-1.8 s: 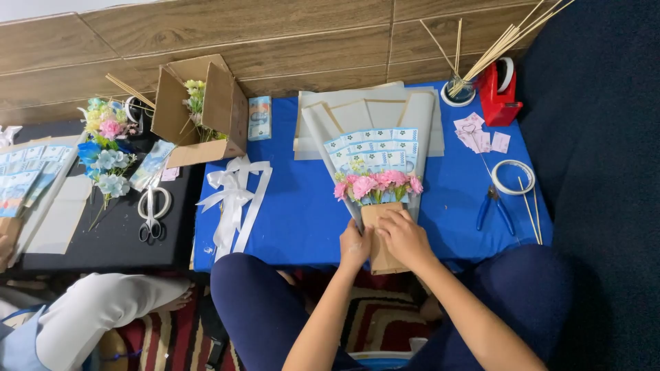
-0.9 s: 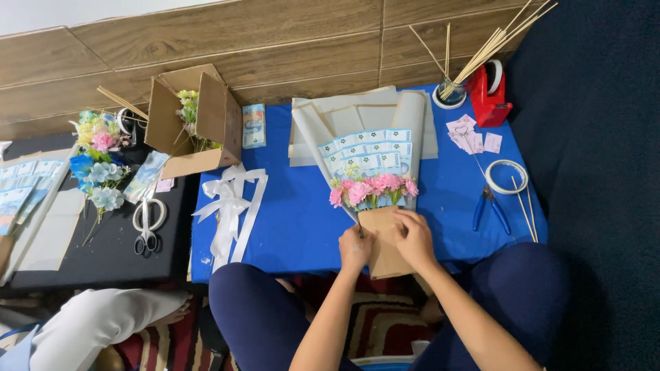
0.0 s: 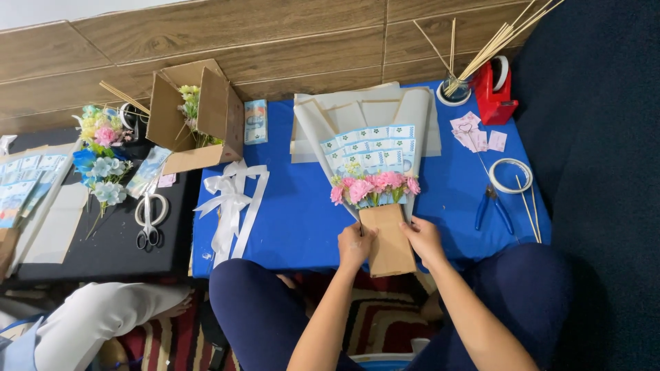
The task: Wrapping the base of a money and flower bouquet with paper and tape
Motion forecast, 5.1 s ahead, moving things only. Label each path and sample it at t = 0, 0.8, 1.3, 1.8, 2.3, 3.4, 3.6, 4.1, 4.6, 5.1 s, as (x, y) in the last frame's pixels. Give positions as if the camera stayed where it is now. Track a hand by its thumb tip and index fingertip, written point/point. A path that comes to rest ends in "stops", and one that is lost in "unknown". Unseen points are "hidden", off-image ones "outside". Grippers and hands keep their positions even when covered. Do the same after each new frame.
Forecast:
left hand: (377, 231)/(368, 231) (355, 229)/(352, 229) (354, 231)/(347, 229) (353, 232)/(347, 228) (354, 232)/(347, 229) (354, 232)/(346, 228) (354, 229)/(345, 227) (368, 229)/(351, 225) (365, 229)/(357, 226) (364, 230)/(359, 228)

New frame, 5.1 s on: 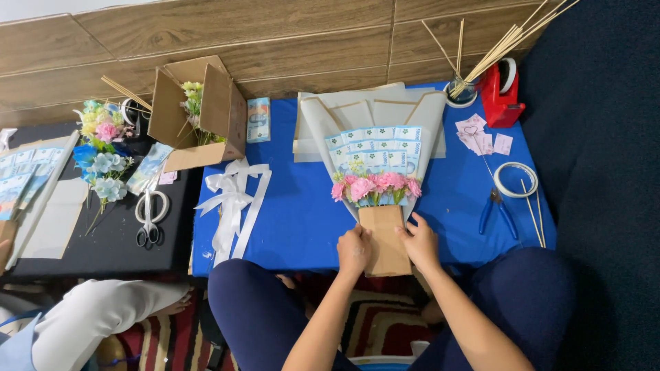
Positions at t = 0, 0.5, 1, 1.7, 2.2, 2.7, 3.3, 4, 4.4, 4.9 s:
paper-wrapped money and pink flower bouquet: (376, 176) (376, 176) (376, 176) (377, 176) (378, 177) (378, 176) (379, 175) (385, 173) (382, 183) (384, 189)
left hand: (368, 231)/(362, 229) (366, 231)/(365, 232) (366, 230)/(367, 235) (367, 233)/(362, 232) (375, 231)/(357, 225) (388, 234)/(349, 219) (391, 237)/(348, 215) (385, 236)/(344, 210) (376, 260)/(334, 217) (370, 269)/(332, 223)
right hand: (396, 227)/(413, 214) (396, 227)/(407, 216) (397, 228)/(407, 217) (397, 227)/(406, 216) (396, 227)/(406, 216) (390, 226)/(400, 216) (385, 225)/(397, 216) (383, 226)/(391, 223) (413, 210)/(409, 215) (419, 128)/(418, 129)

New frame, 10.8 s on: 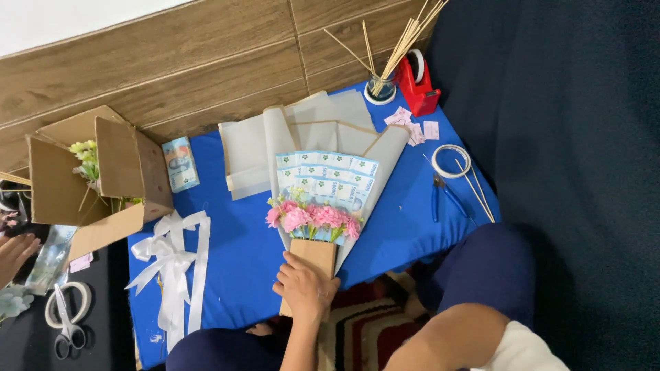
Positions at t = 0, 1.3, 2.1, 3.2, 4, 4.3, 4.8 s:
paper-wrapped money and pink flower bouquet: (321, 204) (314, 193) stops
piece of clear tape: hidden hidden hidden (433, 94) (395, 172) (366, 239) (346, 247)
left hand: (340, 282)/(283, 254) (337, 272)/(283, 247) (340, 267)/(283, 245) stops
right hand: outside (406, 198)/(407, 198) (435, 87)/(432, 90) (433, 98)/(435, 96) (396, 177)/(391, 159) (367, 238)/(365, 234) (343, 253)/(344, 252)

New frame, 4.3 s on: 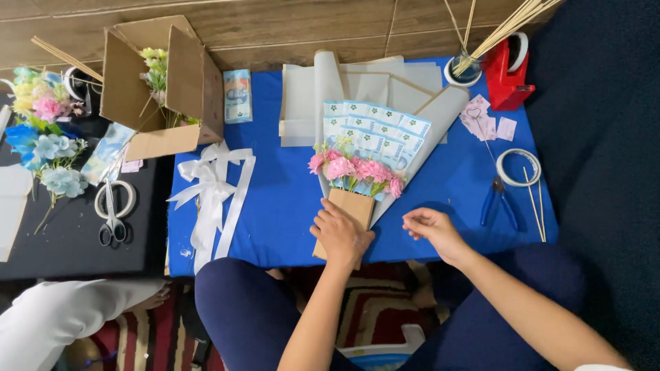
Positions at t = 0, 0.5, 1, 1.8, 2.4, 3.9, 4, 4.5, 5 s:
piece of clear tape: (404, 223) (380, 224) (375, 223) (371, 220) (372, 224) hidden hidden hidden hidden
right hand: (406, 223)/(404, 217) (376, 229)/(377, 229) (373, 223)/(373, 226) (371, 218)/(368, 220) (372, 220)/(371, 228) (431, 178)/(428, 168) (482, 132)/(478, 127) (530, 80)/(522, 86) (528, 79)/(530, 77)

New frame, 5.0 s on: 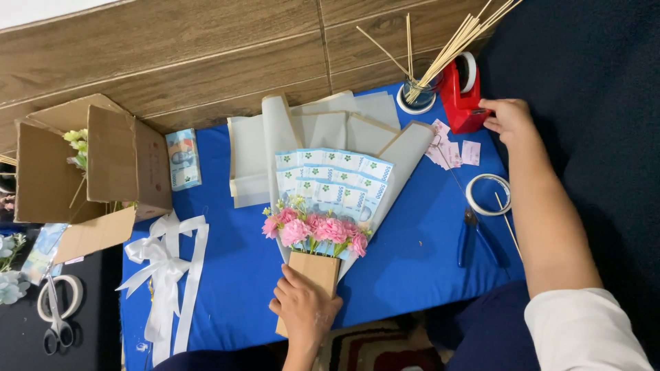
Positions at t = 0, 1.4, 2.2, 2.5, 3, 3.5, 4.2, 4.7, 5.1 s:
piece of clear tape: (481, 104) (439, 161) (279, 263) (285, 257) hidden hidden hidden hidden hidden
left hand: (339, 302)/(281, 268) (337, 301)/(277, 269) (336, 311)/(294, 276) stops
right hand: (480, 103)/(483, 99) (437, 158)/(437, 153) (291, 269)/(276, 272) (291, 261)/(291, 267) (292, 265)/(289, 264) (288, 267)/(280, 255) (299, 256)/(297, 247) stops

